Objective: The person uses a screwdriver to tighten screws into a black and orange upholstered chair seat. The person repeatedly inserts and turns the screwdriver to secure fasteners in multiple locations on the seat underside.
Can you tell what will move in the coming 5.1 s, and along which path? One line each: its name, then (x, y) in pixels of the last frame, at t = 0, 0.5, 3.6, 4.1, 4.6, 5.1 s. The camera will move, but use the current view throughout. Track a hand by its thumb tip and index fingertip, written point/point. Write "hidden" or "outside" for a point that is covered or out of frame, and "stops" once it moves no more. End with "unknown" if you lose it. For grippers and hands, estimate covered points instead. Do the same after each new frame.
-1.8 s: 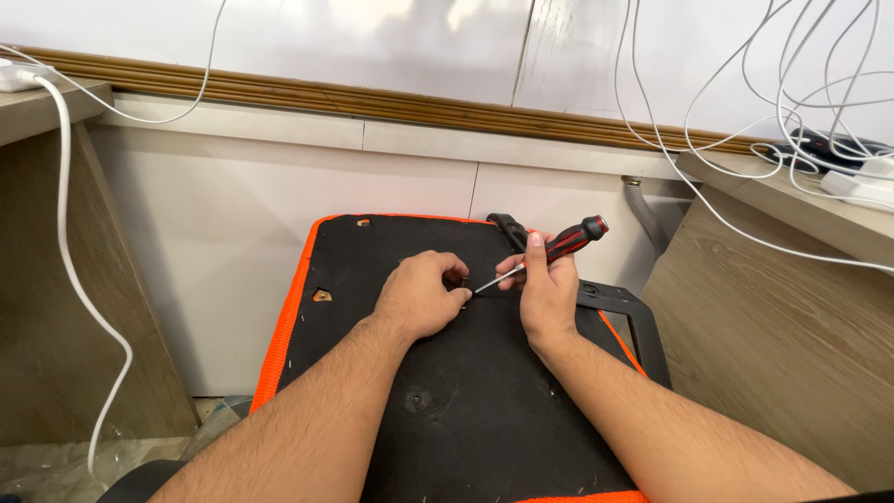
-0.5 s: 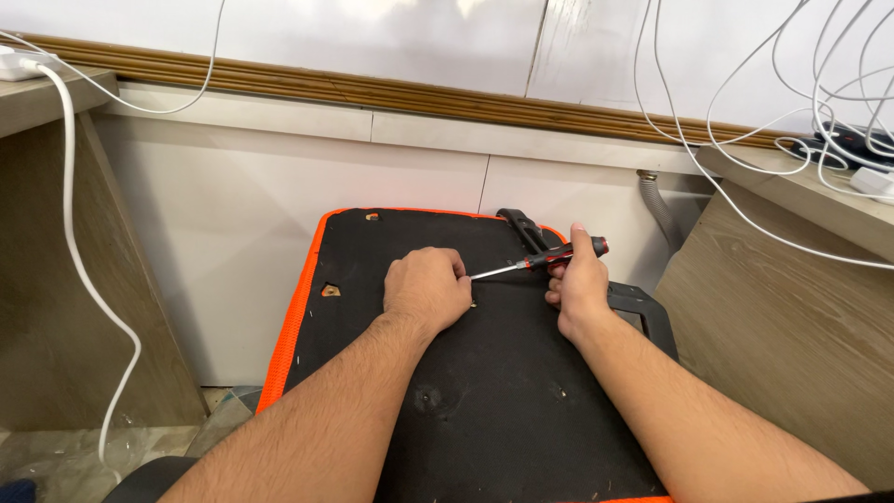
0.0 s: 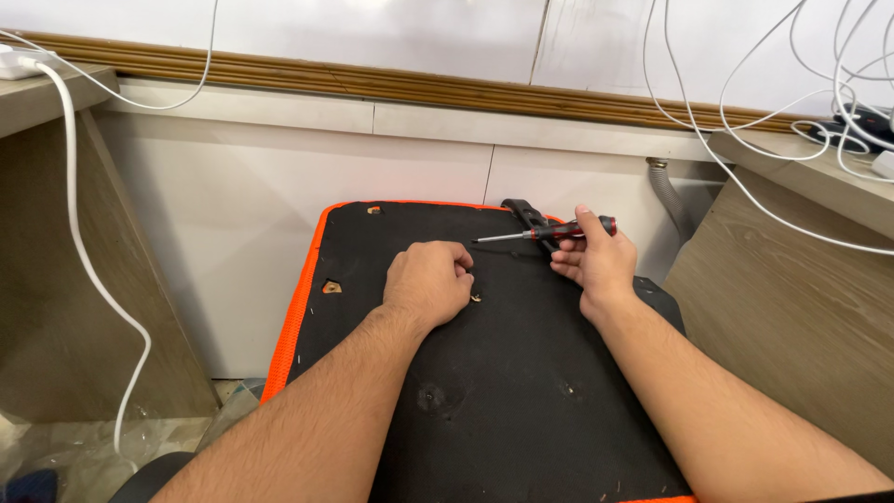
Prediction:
red and black screwdriver: (548, 232) (554, 215) (566, 98) (482, 218) (486, 227) (555, 222)
left hand: (467, 281)/(468, 269) (467, 258)/(468, 255) (465, 251)/(462, 245) (459, 254)/(453, 247) (461, 260)/(458, 254) (459, 264)/(458, 259)
right hand: (582, 209)/(577, 229) (582, 155)/(565, 180) (606, 100)/(583, 112) (501, 215)/(499, 217) (503, 218)/(508, 221) (589, 184)/(571, 197)

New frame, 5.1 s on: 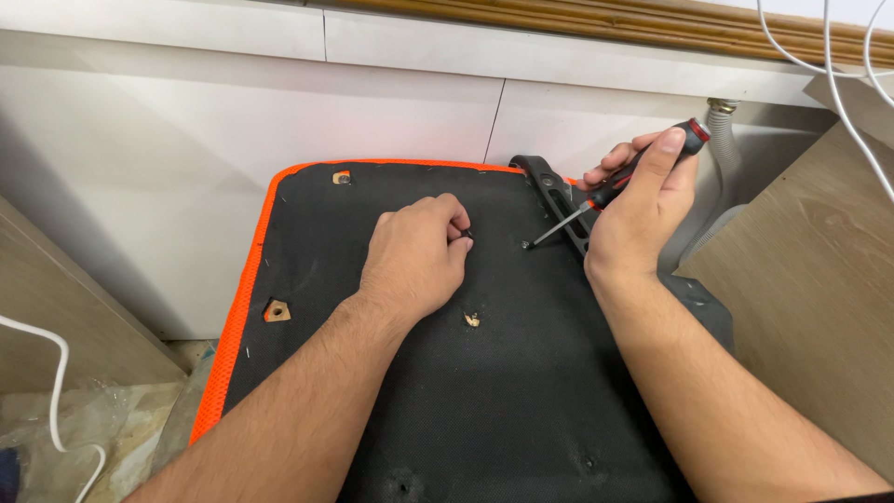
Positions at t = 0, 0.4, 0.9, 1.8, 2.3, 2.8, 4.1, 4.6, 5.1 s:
red and black screwdriver: (609, 190) (595, 187) (599, 186) (575, 162) (577, 170) (576, 173) (571, 166) (576, 165) (573, 173)
left hand: (465, 243)/(462, 233) (465, 244)/(469, 235) (467, 248)/(467, 238) (470, 251)/(466, 238) (477, 242)/(471, 230) (544, 223)/(547, 217) (544, 221)/(542, 222) stops
right hand: (677, 135)/(637, 151) (662, 133)/(622, 141) (671, 133)/(631, 141) (661, 69)/(602, 99) (678, 78)/(609, 107) (625, 128)/(576, 140) (552, 184)/(549, 163) (563, 180)/(559, 165) (544, 184)/(551, 170)

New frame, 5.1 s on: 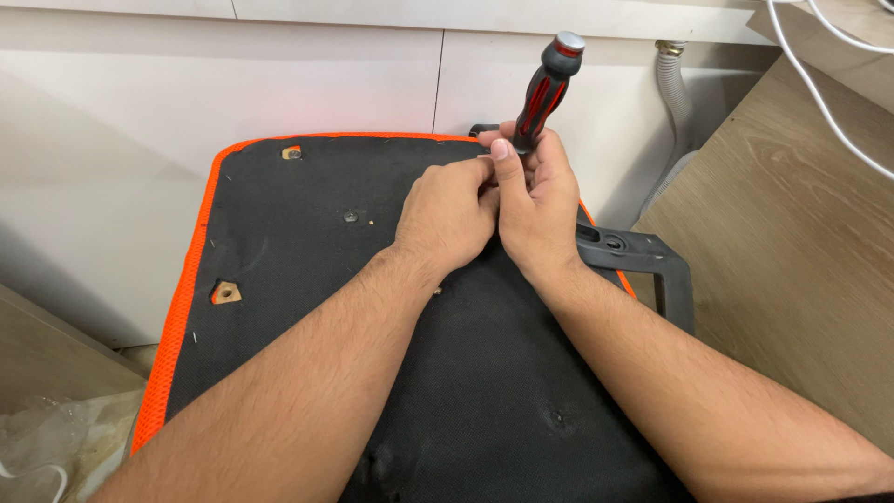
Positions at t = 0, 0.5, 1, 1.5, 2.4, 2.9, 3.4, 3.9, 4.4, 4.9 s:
left hand: (504, 187)/(500, 189) (506, 185)/(498, 182) (504, 189)/(498, 185) (499, 192)/(493, 187) (494, 194)/(493, 187) (489, 200)/(494, 191) (487, 205)/(492, 195) (495, 198)/(492, 195) (502, 191)/(496, 188) (501, 189)/(493, 191)
right hand: (499, 145)/(506, 130) (506, 143)/(509, 130) (508, 145)/(516, 128) (505, 147)/(510, 129) (501, 145)/(513, 128) (508, 142)/(515, 126) (519, 135)/(510, 126) (519, 136)/(513, 127) (517, 141)/(516, 123) (511, 144)/(506, 125)

